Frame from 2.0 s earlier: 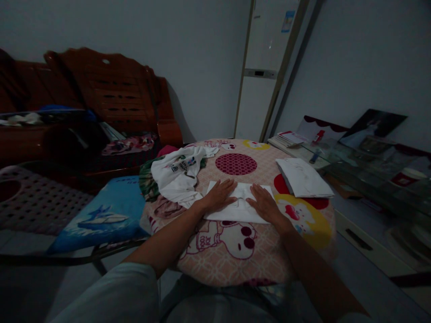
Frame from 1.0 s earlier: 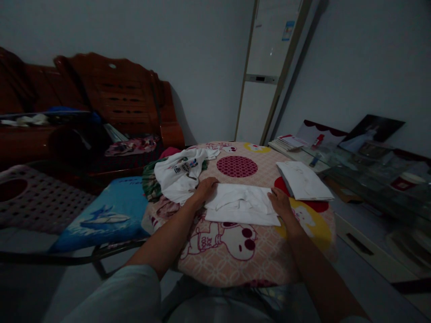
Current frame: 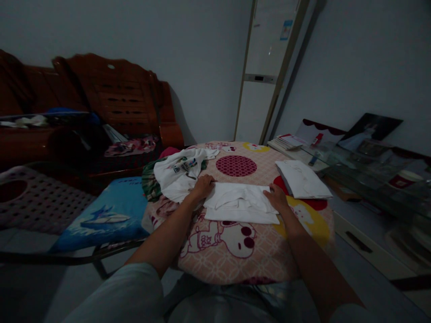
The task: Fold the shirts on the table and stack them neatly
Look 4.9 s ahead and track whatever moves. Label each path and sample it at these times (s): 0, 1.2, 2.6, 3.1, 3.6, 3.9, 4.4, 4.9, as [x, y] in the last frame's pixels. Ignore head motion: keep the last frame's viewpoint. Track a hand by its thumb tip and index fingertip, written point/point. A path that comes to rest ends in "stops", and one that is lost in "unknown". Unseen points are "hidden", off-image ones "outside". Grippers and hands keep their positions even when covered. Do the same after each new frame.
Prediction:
folded white shirt: [241, 203] [241, 201] [304, 181] stops
white T-shirt with dark print: [180, 174] [180, 174] [180, 174] [180, 174] [176, 174] [177, 178] [214, 175] [241, 177]
left hand: [211, 184]/[215, 183] [216, 190]/[215, 190] [311, 161]/[312, 152] unknown
right hand: [264, 191]/[266, 189] [265, 193]/[265, 193] [312, 189]/[318, 187] unknown

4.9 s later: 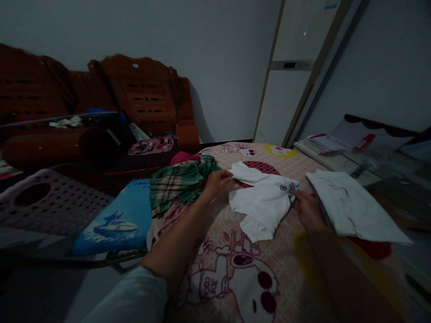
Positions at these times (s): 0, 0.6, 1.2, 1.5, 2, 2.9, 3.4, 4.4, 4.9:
white T-shirt with dark print: [263, 196] [262, 198] [259, 193] [264, 203] [270, 198] [256, 217] [263, 183] [259, 182] [260, 185]
left hand: [232, 179]/[233, 178] [243, 186]/[241, 183] [235, 177]/[238, 165] [250, 209]/[252, 178] [249, 186]/[252, 184] [237, 195]/[244, 195] [225, 164]/[228, 163] [231, 174]/[233, 173] [253, 192]/[249, 185]
right hand: [293, 189]/[293, 191] [285, 192]/[283, 188] [268, 204]/[263, 197] [276, 212]/[270, 206] [294, 190]/[283, 188] unknown

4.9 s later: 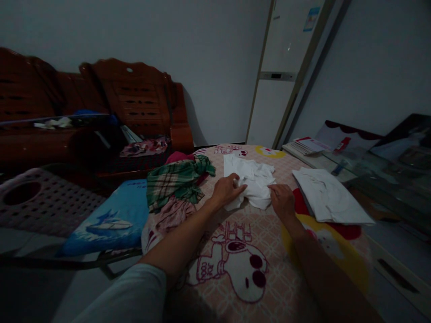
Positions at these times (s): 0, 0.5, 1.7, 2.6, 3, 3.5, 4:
white T-shirt with dark print: [250, 179] [245, 178] [248, 178] [250, 182] [250, 180] [253, 179] [253, 192]
left hand: [244, 187]/[241, 181] [216, 170]/[219, 163] [239, 206]/[245, 194] [232, 197]/[234, 195] [221, 196]/[232, 181] [208, 182]/[217, 175] [212, 195]/[213, 192]
right hand: [272, 192]/[265, 189] [267, 202]/[259, 201] [271, 196]/[266, 193] [288, 186]/[287, 186] [294, 189]/[292, 184] [298, 189]/[298, 185] [301, 203]/[299, 200]

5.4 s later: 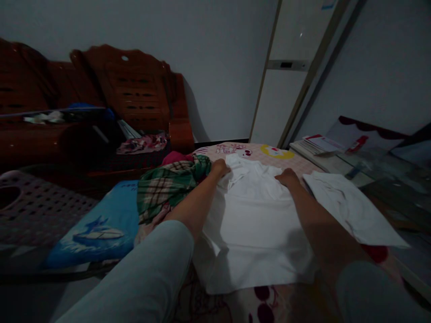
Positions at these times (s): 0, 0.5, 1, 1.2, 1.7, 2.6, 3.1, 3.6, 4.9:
white T-shirt with dark print: [255, 220] [261, 214] [262, 208] [261, 208] [262, 209] [263, 211] [265, 213] [270, 218] [275, 213]
left hand: [230, 172]/[224, 168] [229, 155]/[230, 152] [229, 163]/[229, 153] [231, 174]/[235, 164] [215, 214]/[227, 211] [213, 224]/[218, 222] stops

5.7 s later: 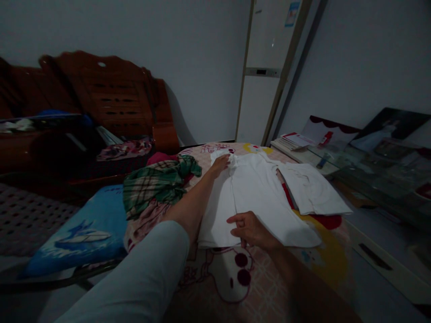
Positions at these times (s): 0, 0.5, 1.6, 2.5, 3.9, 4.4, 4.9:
white T-shirt with dark print: [251, 196] [251, 197] hidden [250, 197] [244, 191] [243, 197] [239, 197]
left hand: [231, 156]/[232, 156] [225, 185]/[226, 176] [234, 192]/[235, 183] [234, 192]/[235, 184] [278, 176]/[276, 174] [251, 167]/[254, 159] [242, 171]/[247, 166]

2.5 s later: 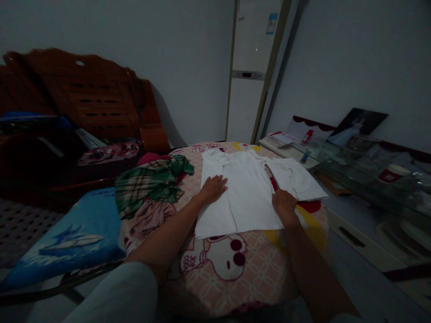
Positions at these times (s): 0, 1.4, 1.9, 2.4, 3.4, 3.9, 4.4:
white T-shirt with dark print: [241, 191] [236, 186] [236, 191] [232, 191] [230, 192] [232, 189] [231, 188]
left hand: [226, 187]/[227, 180] [266, 171]/[264, 170] [241, 164]/[243, 157] [233, 168]/[237, 163] [233, 173]/[236, 169] unknown
right hand: [276, 195]/[276, 197] [267, 197]/[266, 195] [259, 203]/[254, 195] [254, 216]/[244, 207] [253, 200]/[256, 202] [242, 210]/[237, 201] [234, 210]/[230, 205]

